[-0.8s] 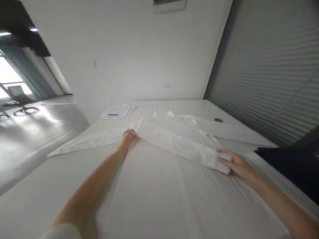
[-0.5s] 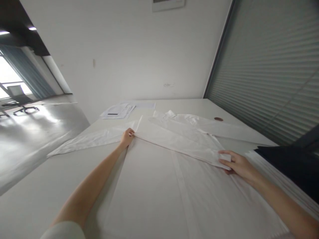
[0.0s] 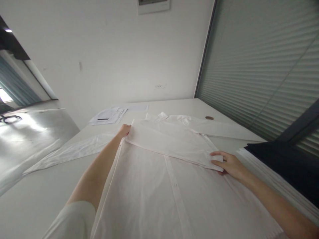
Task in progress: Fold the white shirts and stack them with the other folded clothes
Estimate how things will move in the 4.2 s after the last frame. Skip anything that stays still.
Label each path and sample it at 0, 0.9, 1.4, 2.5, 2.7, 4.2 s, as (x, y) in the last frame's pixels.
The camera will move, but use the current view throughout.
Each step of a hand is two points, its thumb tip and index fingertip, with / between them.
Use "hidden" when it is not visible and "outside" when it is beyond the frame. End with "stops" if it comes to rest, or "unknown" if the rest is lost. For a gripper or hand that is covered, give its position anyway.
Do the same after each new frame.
right hand: (210, 159)/(210, 155) (211, 159)/(210, 155) (211, 163)/(209, 156) (208, 166)/(208, 158) (209, 167)/(208, 158) (179, 153)/(187, 145)

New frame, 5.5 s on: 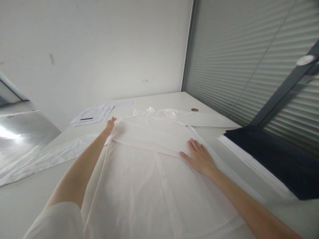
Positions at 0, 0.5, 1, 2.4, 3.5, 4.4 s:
right hand: (181, 152)/(189, 141) (181, 152)/(189, 141) (181, 152)/(188, 142) (189, 135)/(189, 131) (210, 121)/(214, 121) (205, 113)/(212, 109)

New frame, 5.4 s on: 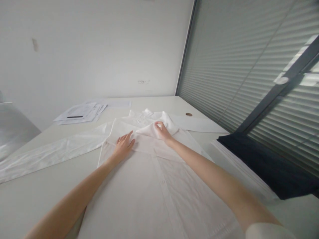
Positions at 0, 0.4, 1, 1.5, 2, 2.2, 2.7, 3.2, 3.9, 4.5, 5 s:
white button-up shirt: (157, 163) (156, 162) (155, 172) (157, 165) (156, 165) (156, 165) (154, 165) (151, 163) (152, 162) stops
left hand: (133, 140)/(133, 132) (132, 138)/(132, 132) (120, 140)/(118, 138) (89, 127)/(79, 124) (92, 212)/(103, 196) (102, 195)/(109, 182) (150, 121)/(149, 120) (158, 113)/(156, 114) (165, 115)/(162, 110) (170, 122)/(165, 116) (166, 112)/(163, 112)
right hand: (154, 124)/(152, 124) (153, 129)/(151, 127) (140, 160)/(138, 156) (161, 136)/(159, 132) (176, 130)/(174, 132) (179, 124)/(178, 126) (176, 128)/(176, 129) (177, 128)/(177, 129) (181, 129)/(177, 129) (178, 131)/(175, 130) (178, 131)/(174, 131)

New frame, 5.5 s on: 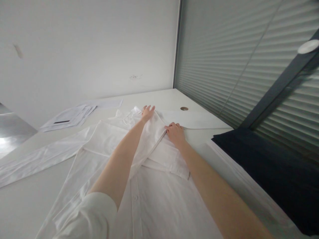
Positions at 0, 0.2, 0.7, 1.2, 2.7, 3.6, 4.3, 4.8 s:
white button-up shirt: (141, 166) (139, 166) (139, 165) (139, 167) (135, 174) (128, 183) (123, 187) (122, 191)
left hand: (154, 107)/(153, 106) (155, 116)/(154, 112) (159, 121)/(159, 114) (154, 135)/(155, 127) outside/(82, 231) (119, 182)/(120, 162) (102, 199)/(100, 196) (95, 197)/(95, 204)
right hand: (168, 129)/(166, 129) (168, 128)/(167, 129) (166, 130)/(163, 128) (160, 134)/(159, 130) (144, 126)/(146, 120) (115, 169)/(116, 151) (121, 174)/(123, 169) (121, 175)/(121, 174)

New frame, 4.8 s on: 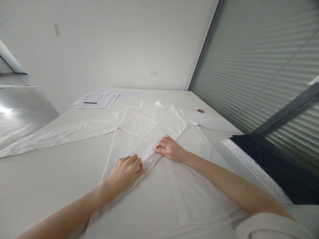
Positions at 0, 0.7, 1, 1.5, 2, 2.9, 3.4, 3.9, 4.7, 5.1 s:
left hand: (139, 163)/(138, 168) (138, 162)/(140, 163) (138, 163)/(143, 164) (142, 165)/(144, 166) (146, 168)/(145, 171) (151, 182)/(156, 160) stops
right hand: (157, 152)/(155, 152) (161, 148)/(160, 149) (160, 146)/(159, 147) (158, 152)/(159, 151) (161, 149)/(162, 149) (161, 139)/(164, 140) (158, 147)/(156, 136) (171, 133)/(171, 126) (169, 134)/(168, 125) (174, 131)/(173, 125)

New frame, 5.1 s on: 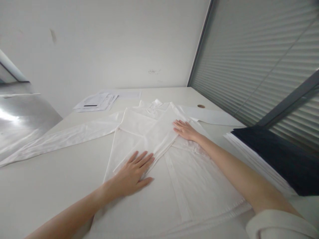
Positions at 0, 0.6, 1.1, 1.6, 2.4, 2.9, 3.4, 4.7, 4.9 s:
left hand: (151, 180)/(157, 159) (152, 181)/(155, 156) (152, 182)/(156, 157) (148, 186)/(154, 161) (145, 164)/(150, 150) (143, 109)/(143, 109) (135, 94)/(138, 99) (152, 117)/(151, 115) (151, 117)/(151, 115)
right hand: (174, 129)/(172, 123) (182, 124)/(185, 119) (181, 124)/(185, 119) (185, 133)/(184, 126) (183, 138)/(184, 129) (184, 138)/(184, 130) (184, 139)/(184, 130) (171, 117)/(170, 114) (162, 108)/(164, 104)

